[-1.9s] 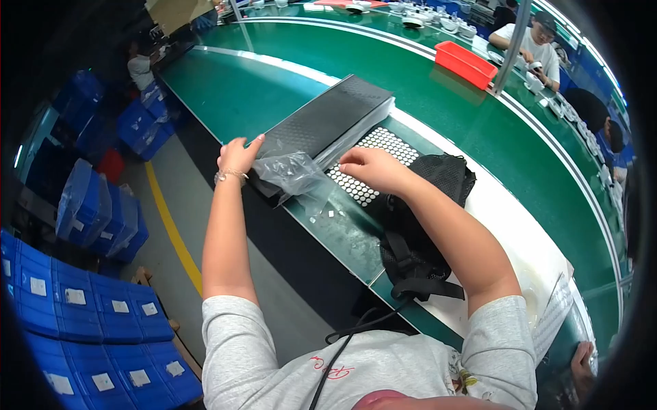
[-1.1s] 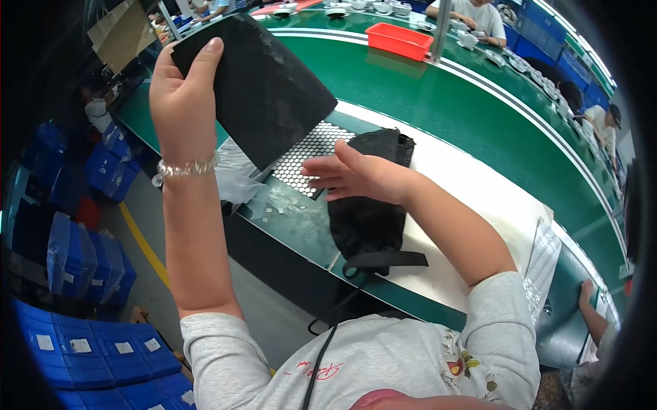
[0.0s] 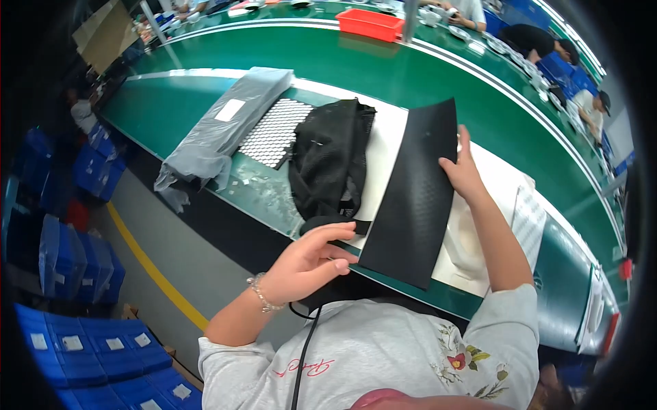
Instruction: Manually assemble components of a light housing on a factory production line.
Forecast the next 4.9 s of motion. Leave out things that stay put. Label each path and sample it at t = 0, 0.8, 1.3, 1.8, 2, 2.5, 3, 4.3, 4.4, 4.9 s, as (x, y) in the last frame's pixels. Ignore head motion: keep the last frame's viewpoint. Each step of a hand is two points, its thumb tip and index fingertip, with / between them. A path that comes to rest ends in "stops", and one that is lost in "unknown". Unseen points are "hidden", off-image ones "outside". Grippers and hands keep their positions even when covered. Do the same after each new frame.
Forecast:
long black adhesive pad sheet: (413, 195) (394, 152) stops
stack of black adhesive sheets in a plastic bag: (224, 125) (217, 130) (215, 130) (236, 120) (234, 122) (209, 123) (220, 106) (209, 145) stops
left hand: (343, 265)/(354, 234) (184, 177)/(193, 179) (181, 164)/(188, 162) (173, 114)/(180, 109) (171, 120)/(178, 112) (159, 137)/(173, 133) (218, 143)/(185, 105) (217, 191)/(199, 194) (218, 191)/(200, 195) (225, 204)/(200, 205)
right hand: (442, 158)/(456, 130) (216, 189)/(243, 187) (225, 181)/(236, 179) (229, 151)/(241, 151) (230, 155)/(240, 157) (218, 122)/(234, 135) (226, 94)/(238, 112) (222, 181)/(225, 166) (222, 180)/(222, 168) (227, 171)/(225, 164)

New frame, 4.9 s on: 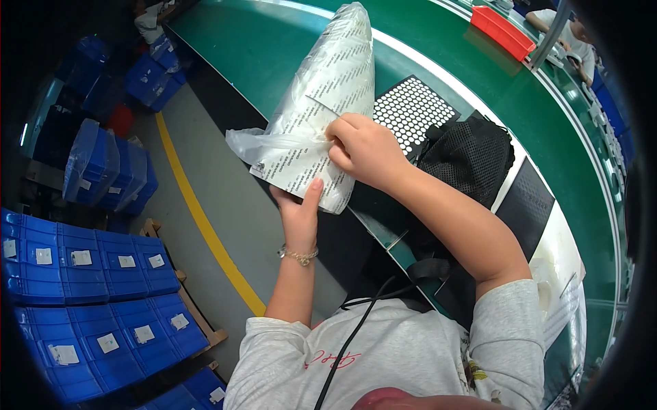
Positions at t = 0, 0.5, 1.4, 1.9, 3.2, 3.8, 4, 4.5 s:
stack of black adhesive sheets in a plastic bag: (321, 108) (327, 108) (335, 122) (332, 122) (328, 123) (333, 120) stops
left hand: (320, 181)/(282, 167) (306, 157)/(300, 128) (335, 191)/(335, 183) (327, 204)/(327, 194) (332, 190)/(328, 181) (325, 191)/(326, 187) (325, 186)/(325, 186) (336, 176)/(327, 168)
right hand: (336, 145)/(335, 135) (340, 147)/(340, 139) (345, 168)/(338, 161) (339, 180)/(342, 172) (339, 161)/(336, 152) (331, 164)/(333, 156) (328, 158)/(331, 151) (357, 158)/(358, 150)

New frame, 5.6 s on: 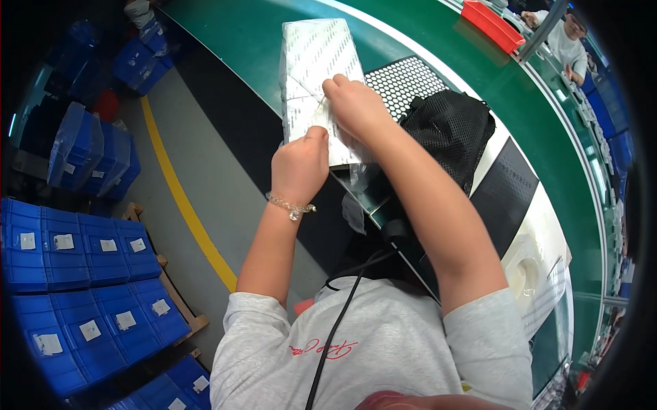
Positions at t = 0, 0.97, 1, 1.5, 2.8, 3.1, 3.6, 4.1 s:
stack of black adhesive sheets in a plastic bag: (321, 89) (318, 89) (319, 89) (327, 98) (328, 98) (333, 98) (332, 98) (325, 95)
left hand: (326, 139)/(321, 140) (324, 136)/(314, 149) (326, 137)/(315, 150) (297, 154)/(288, 170) (359, 67)/(357, 71) (371, 67)/(367, 72) (367, 71)/(364, 71) (293, 94)/(286, 89)
right hand: (335, 100)/(334, 94) (318, 98)/(316, 93) (318, 91)/(319, 88) (394, 48)/(389, 52) (371, 89)/(365, 78) (389, 108)/(380, 95) (377, 69)/(384, 56) (361, 76)/(369, 65)

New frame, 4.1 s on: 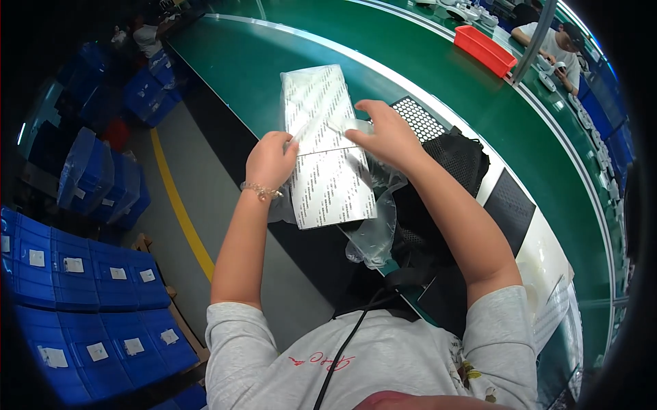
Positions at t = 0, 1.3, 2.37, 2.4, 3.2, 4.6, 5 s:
stack of black adhesive sheets in a plastic bag: (324, 143) (323, 145) (325, 145) (325, 145) (306, 139) (300, 107) (367, 130)
left hand: (295, 144)/(287, 137) (281, 174)/(268, 161) (333, 235)/(323, 204) (332, 239)/(324, 205) (275, 199)/(277, 180) (297, 117)/(289, 97) (331, 192)/(347, 150)
right hand: (356, 125)/(364, 112) (384, 133)/(378, 127) (376, 149)/(369, 135) (376, 149)/(369, 135) (368, 131)/(362, 115) (311, 171)/(304, 149) (305, 175)/(297, 162)

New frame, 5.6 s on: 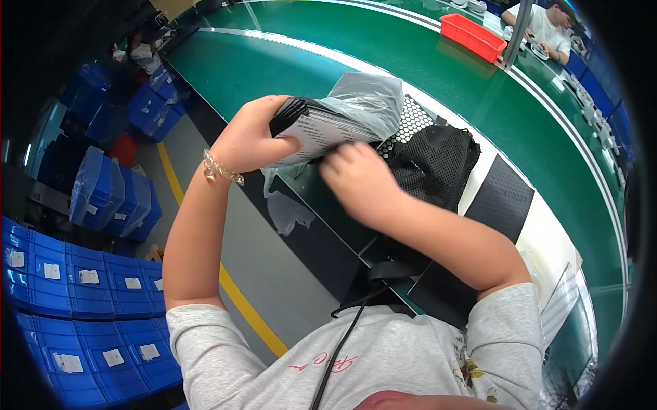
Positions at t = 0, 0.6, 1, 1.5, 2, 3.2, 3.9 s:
stack of black adhesive sheets in a plastic bag: (341, 118) (347, 112) (345, 120) (337, 117) (352, 104) (340, 129) (339, 135)
black adhesive pad sheet with a row of holes: (320, 160) (322, 149) (367, 148) (364, 136) (365, 123) (454, 168) (497, 215)
left hand: (296, 140)/(302, 112) (302, 124)/(305, 90) (318, 178)/(302, 149) (300, 168)/(294, 143) (309, 135)/(310, 104) (300, 191)/(313, 169) (290, 185)/(295, 157)
right hand: (338, 185)/(333, 172) (341, 154)/(344, 151) (346, 175)/(348, 168) (345, 161)/(345, 146) (342, 134)/(341, 126) (545, 179)/(535, 147) (485, 267)/(487, 251)

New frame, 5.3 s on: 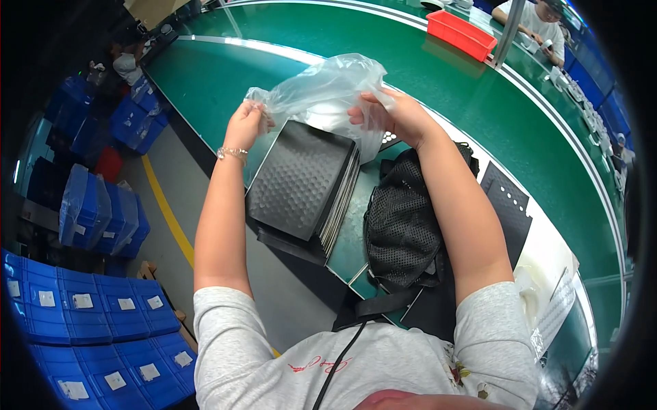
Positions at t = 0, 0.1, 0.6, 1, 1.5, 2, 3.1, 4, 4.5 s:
stack of black adhesive sheets in a plastic bag: (313, 154) (319, 148) (321, 152) (317, 151) (322, 157) (314, 162) (596, 206) (589, 203) (584, 223)
left hand: (263, 106)/(268, 110) (272, 95)/(276, 102) (299, 108)/(291, 119) (305, 107)/(292, 116) (295, 137)/(303, 143) (279, 156)/(287, 159) (580, 188)/(586, 178) (548, 166)/(557, 179) (588, 210)/(590, 182)
right hand: (364, 92)/(358, 96) (373, 95)/(370, 99) (374, 128)/(376, 137) (365, 123)/(364, 135) (357, 115)/(359, 134) (349, 95)/(343, 116) unknown

